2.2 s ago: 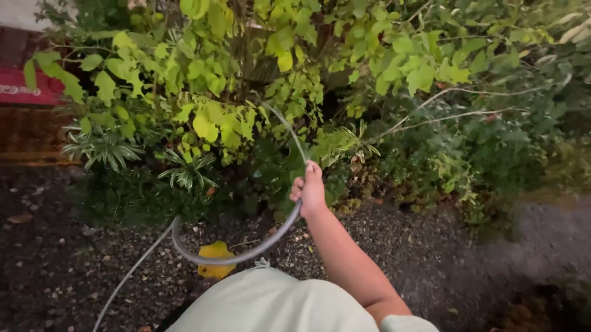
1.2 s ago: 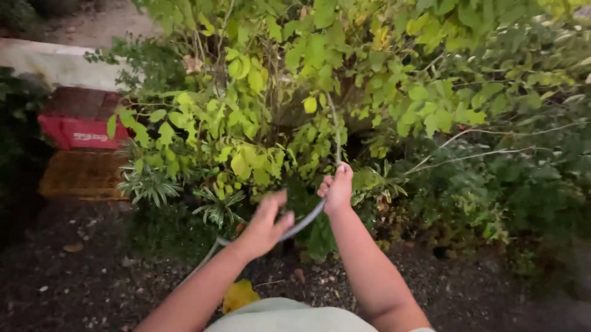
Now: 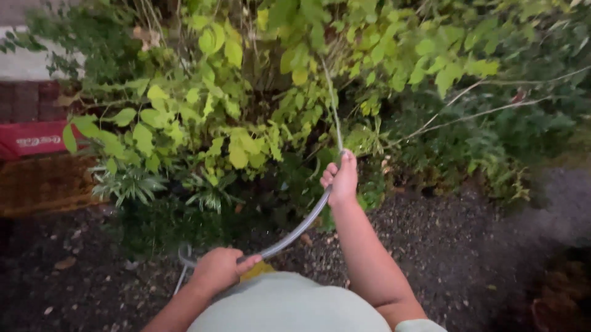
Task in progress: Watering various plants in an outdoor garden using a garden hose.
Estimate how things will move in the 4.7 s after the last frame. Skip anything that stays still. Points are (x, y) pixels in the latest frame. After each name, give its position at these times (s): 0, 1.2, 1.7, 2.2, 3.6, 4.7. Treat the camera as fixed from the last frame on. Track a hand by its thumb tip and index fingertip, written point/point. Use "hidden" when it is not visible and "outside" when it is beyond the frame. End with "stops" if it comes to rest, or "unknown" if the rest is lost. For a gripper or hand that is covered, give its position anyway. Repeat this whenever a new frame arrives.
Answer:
grey garden hose: (286, 242) (309, 207) (338, 188) (338, 194) (319, 189) (319, 187)
left hand: (261, 256)/(234, 273) (283, 224)/(261, 241) (316, 210)/(297, 226) (320, 220)/(301, 237) (299, 213)/(281, 230) (296, 212)/(279, 231)
right hand: (347, 154)/(340, 150) (357, 130)/(353, 128) (371, 111)/(367, 111) (354, 116)/(350, 116) (333, 107)/(328, 108) (335, 112)/(330, 110)

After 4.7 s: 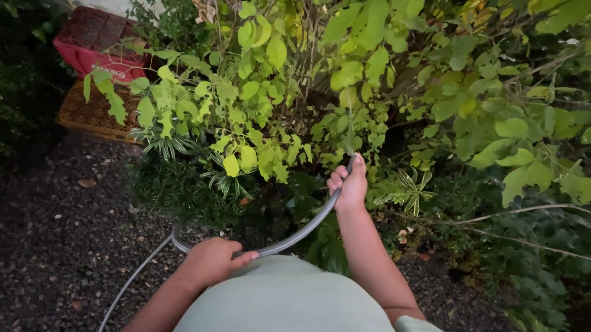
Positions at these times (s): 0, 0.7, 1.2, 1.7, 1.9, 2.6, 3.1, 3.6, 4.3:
grey garden hose: (297, 237) (297, 243) (300, 225) (318, 222) (321, 224) (326, 229) (328, 225) (329, 228) (327, 230)
left hand: (257, 254)/(230, 266) (260, 260)/(236, 271) (259, 241)/(239, 249) (275, 240)/(263, 236) (279, 242)/(266, 240) (286, 248)/(275, 243) (287, 241)/(274, 238) (289, 243)/(275, 242) (285, 244)/(271, 245)
right hand: (358, 160)/(354, 154) (348, 152)/(343, 150) (371, 163)/(367, 160) (393, 167)/(387, 164) (396, 166)/(390, 162) (395, 164)/(389, 159) (395, 179)/(390, 176) (395, 180)/(391, 175) (392, 188)/(388, 184)

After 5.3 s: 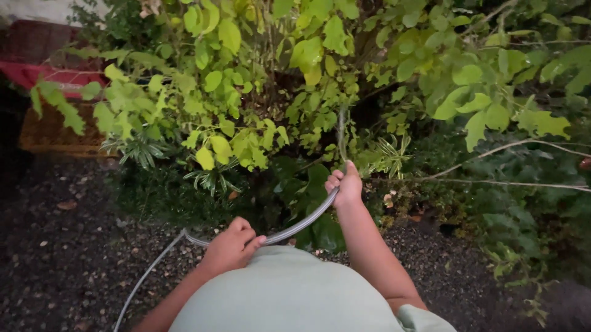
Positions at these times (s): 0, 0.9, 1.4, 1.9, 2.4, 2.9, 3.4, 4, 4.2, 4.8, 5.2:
grey garden hose: (302, 224) (286, 228) (266, 219) (243, 223) (223, 222) (221, 214) (230, 216) (238, 224) (242, 226) stops
left hand: (263, 237)/(251, 248) (249, 252)/(242, 268) (229, 235)/(221, 255) (207, 240)/(195, 260) (187, 240)/(181, 257) (182, 233)/(179, 249) (189, 232)/(184, 247) (200, 236)/(189, 253) (205, 239)/(188, 255) stops
right hand: (350, 166)/(349, 161) (320, 139)/(313, 137) (312, 135)/(307, 131) (278, 125)/(273, 125) (259, 121)/(253, 119) (269, 120)/(262, 119) (285, 129)/(280, 125) (295, 137)/(290, 136) stops

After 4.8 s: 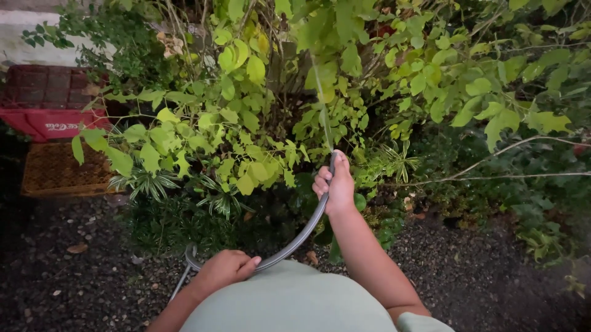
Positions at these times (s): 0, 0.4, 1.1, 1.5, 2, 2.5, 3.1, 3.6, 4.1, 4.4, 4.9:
grey garden hose: (297, 242) (296, 241) (294, 243) (294, 243) (294, 244) (287, 238) (281, 237) (270, 244) (275, 254) (306, 268) (334, 297)
left hand: (260, 259)/(247, 277) (259, 260)/(244, 278) (257, 260)/(245, 277) (257, 260)/(244, 277) (257, 260)/(243, 278) (249, 252)/(238, 272) (240, 253)/(223, 276) (226, 264)/(212, 282) (237, 271)/(221, 291) (265, 280)/(247, 302) (298, 310)/(280, 329)
right hand: (339, 156)/(333, 157) (335, 156)/(330, 158) (333, 157)/(327, 160) (334, 158)/(330, 160) (334, 158)/(330, 160) (344, 163)/(339, 161) (332, 165)/(330, 163) (317, 169)/(314, 161) (326, 173)/(321, 173) (363, 195)/(358, 192) (385, 213)/(379, 208)

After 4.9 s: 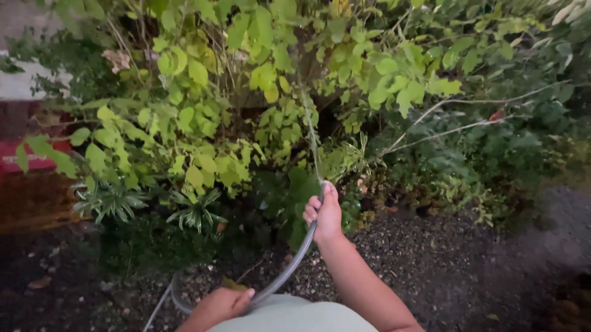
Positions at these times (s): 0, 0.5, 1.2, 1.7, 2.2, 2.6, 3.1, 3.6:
grey garden hose: (287, 272) (294, 275) (294, 274) (295, 272) (295, 276) (296, 284) (290, 296) (289, 289)
left hand: (255, 291)/(237, 312) (260, 292)/(243, 316) (260, 291)/(249, 315) (261, 289)/(251, 308) (261, 291)/(251, 310) (265, 297)/(251, 316) (261, 309)/(243, 328) (256, 304)/(248, 317)
right hand: (327, 187)/(322, 183) (339, 191)/(333, 187) (339, 188)/(332, 187) (344, 190)/(337, 187) (342, 194)/(336, 192) (334, 208)/(330, 206) (319, 211)/(316, 210) (337, 219)/(335, 212)

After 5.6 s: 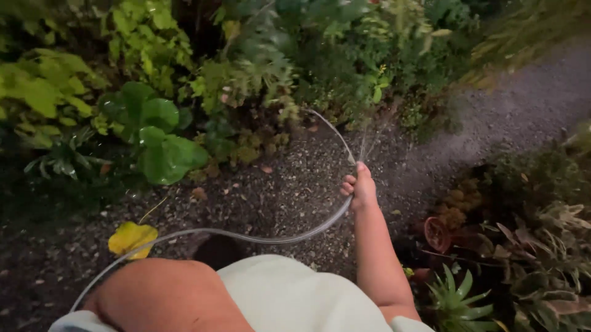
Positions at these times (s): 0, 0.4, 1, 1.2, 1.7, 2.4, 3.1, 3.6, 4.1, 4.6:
grey garden hose: (263, 241) (287, 213) (351, 140) (381, 111) (393, 131) (344, 171) (353, 179) (353, 178) (357, 182) (360, 181)
right hand: (359, 165)/(357, 162) (367, 125)/(364, 123) (390, 73)/(381, 73) (400, 62)/(395, 63) (411, 56)/(404, 56) (401, 91)/(396, 91) (403, 113)/(399, 111) (408, 116)/(404, 113) (403, 110)/(397, 108) (407, 104)/(400, 102)

